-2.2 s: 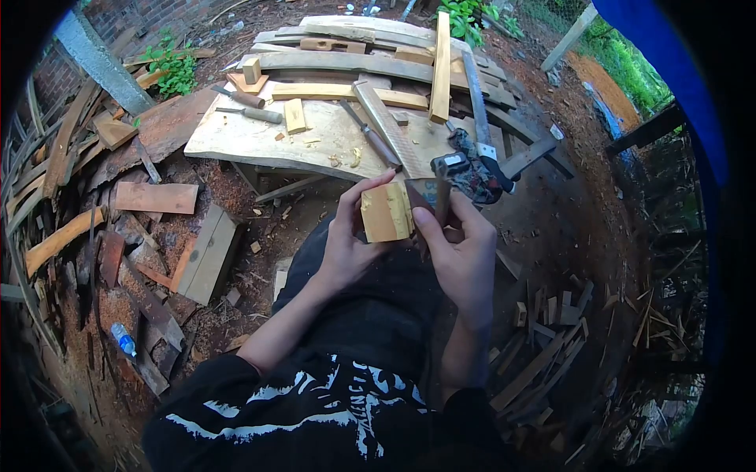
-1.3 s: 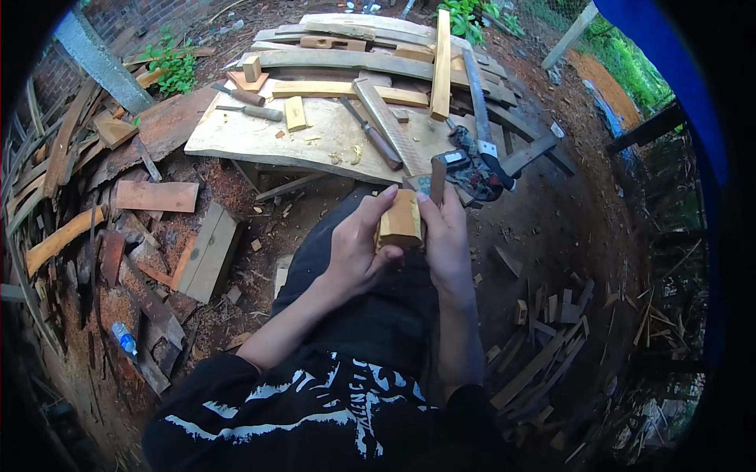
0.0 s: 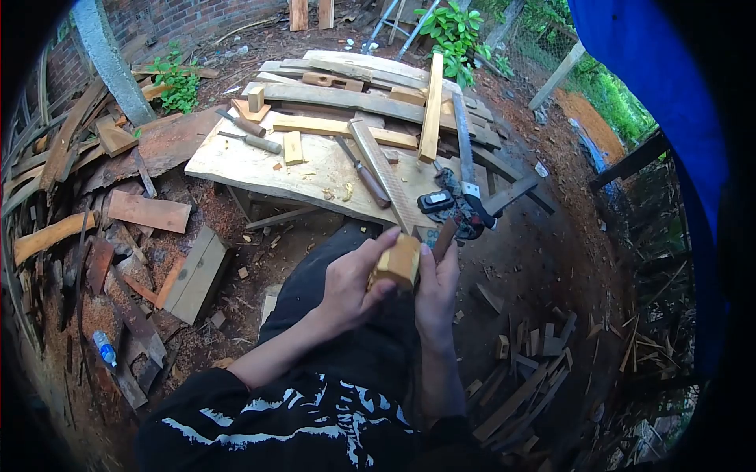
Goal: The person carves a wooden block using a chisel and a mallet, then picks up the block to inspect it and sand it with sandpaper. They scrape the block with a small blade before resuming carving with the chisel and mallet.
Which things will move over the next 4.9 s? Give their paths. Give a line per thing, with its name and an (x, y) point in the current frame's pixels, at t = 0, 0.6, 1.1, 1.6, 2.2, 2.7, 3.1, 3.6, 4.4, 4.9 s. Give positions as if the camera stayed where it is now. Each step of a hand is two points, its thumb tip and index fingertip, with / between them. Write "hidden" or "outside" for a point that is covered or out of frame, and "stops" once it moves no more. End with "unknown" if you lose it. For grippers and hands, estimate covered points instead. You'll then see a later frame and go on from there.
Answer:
carved yellow wooden block: (397, 262) (375, 273) (376, 280) (370, 282) (368, 285) (364, 279) (357, 268) (384, 258) stops
folded brown sandpaper: (438, 240) (398, 249) (407, 266) (419, 267) (419, 273) (392, 271) (437, 241) (435, 231) (417, 246) (416, 243)
left hand: (396, 283)/(392, 228) (350, 229)/(379, 220) (359, 231)/(386, 223) (350, 233)/(379, 222) (351, 233)/(383, 225) (341, 224)/(378, 219) (330, 217)/(376, 212) (369, 275)/(383, 221) (384, 269)/(380, 219) (384, 266)/(381, 221)
right hand: (427, 244)/(424, 234) (395, 249)/(403, 243) (401, 261)/(405, 249) (407, 263)/(408, 251) (409, 269)/(410, 262) (392, 260)/(394, 251) (429, 250)/(434, 244) (428, 231)/(429, 222) (408, 244)/(408, 247) (408, 243)/(411, 245)

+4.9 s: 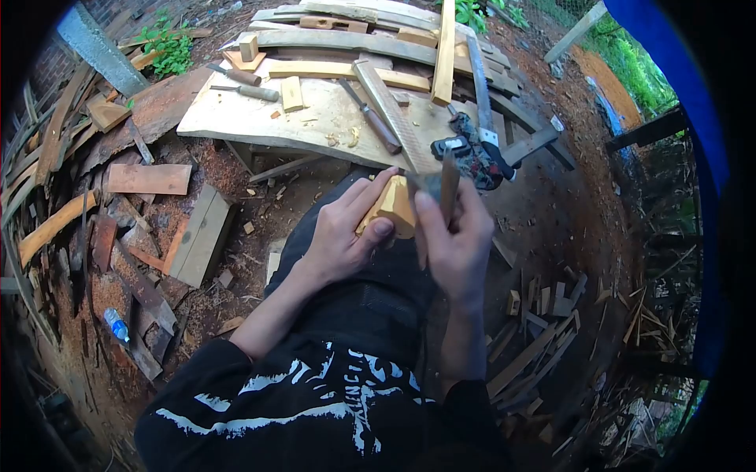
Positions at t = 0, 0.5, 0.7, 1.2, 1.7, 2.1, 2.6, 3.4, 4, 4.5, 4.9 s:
carved yellow wooden block: (392, 209) (389, 223) (381, 227) (381, 223) (348, 194) (335, 166) (309, 156) (315, 165) (319, 172) (323, 176) (322, 178)
folded brown sandpaper: (433, 195) (471, 176) (472, 177) (437, 181) (460, 174) (441, 144) (424, 134) stops
small yellow wood chips: (353, 136) (353, 136) (353, 136) (353, 136) (353, 136) (353, 136) (353, 136) (361, 146) (390, 157) (405, 162) (407, 166)
left hand: (396, 223)/(392, 169) (372, 192)/(405, 193) (351, 172)/(408, 197) (355, 169)/(404, 192) (336, 168)/(353, 174) (327, 155)/(330, 153) (296, 148)/(299, 150) (304, 155)/(306, 156) (307, 164)/(314, 161) (311, 166)/(320, 164) (309, 167)/(320, 165)
right hand: (424, 195)/(427, 198) (463, 169)/(461, 169) (465, 173)/(464, 171) (429, 181)/(434, 178) (449, 166)/(465, 151) (427, 136)/(446, 124) (352, 143)/(357, 128) (372, 142)/(367, 143) (398, 151)/(392, 150) (421, 155)/(398, 153) (413, 163)/(401, 156)

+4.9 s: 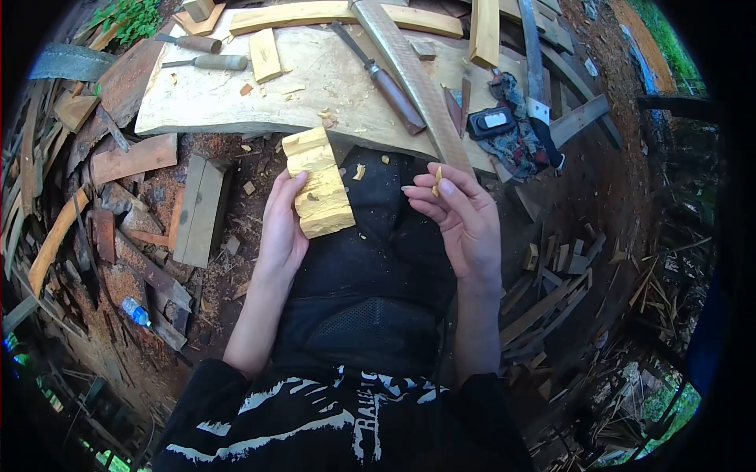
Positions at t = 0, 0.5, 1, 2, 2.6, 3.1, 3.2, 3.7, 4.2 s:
small yellow wood chips: (437, 182) (443, 193) (442, 174) (431, 184) (424, 183) (424, 184) (426, 184) (386, 183) hidden
curled yellow wood shaving: (359, 172) (359, 172) (359, 172) (359, 172) (359, 172) (359, 172) (359, 172) (359, 172) (374, 164)
left hand: (298, 173)/(313, 161) (299, 174)/(314, 161) (298, 174)/(313, 162) (295, 175)/(310, 162) (292, 175)/(308, 163) (296, 176)/(307, 162) (296, 176)/(310, 162) (289, 173)/(305, 161) (283, 175)/(299, 163)
right hand: (446, 183)/(428, 165) (450, 185)/(434, 172) (449, 179)/(436, 160) (430, 181)/(421, 158) (436, 179)/(417, 167) (433, 184)/(417, 171) (435, 183)/(421, 171) (394, 181)/(394, 170) (378, 168)/(370, 161)

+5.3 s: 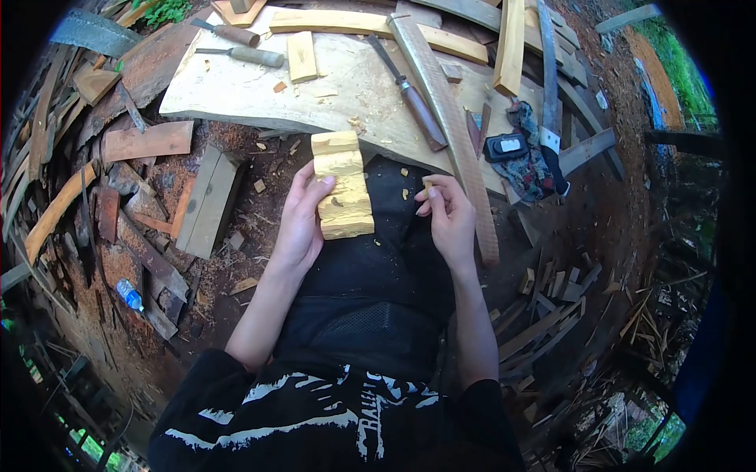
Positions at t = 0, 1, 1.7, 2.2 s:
carved yellow wooden block: (343, 185) (392, 201) (344, 79) (347, 80)
left hand: (326, 178)/(330, 159) (384, 201)/(375, 162) (347, 82)/(336, 61) (350, 74)/(336, 65)
right hand: (431, 190)/(423, 180) (416, 180)/(412, 174) (420, 121)/(439, 115) (419, 120)/(436, 110)

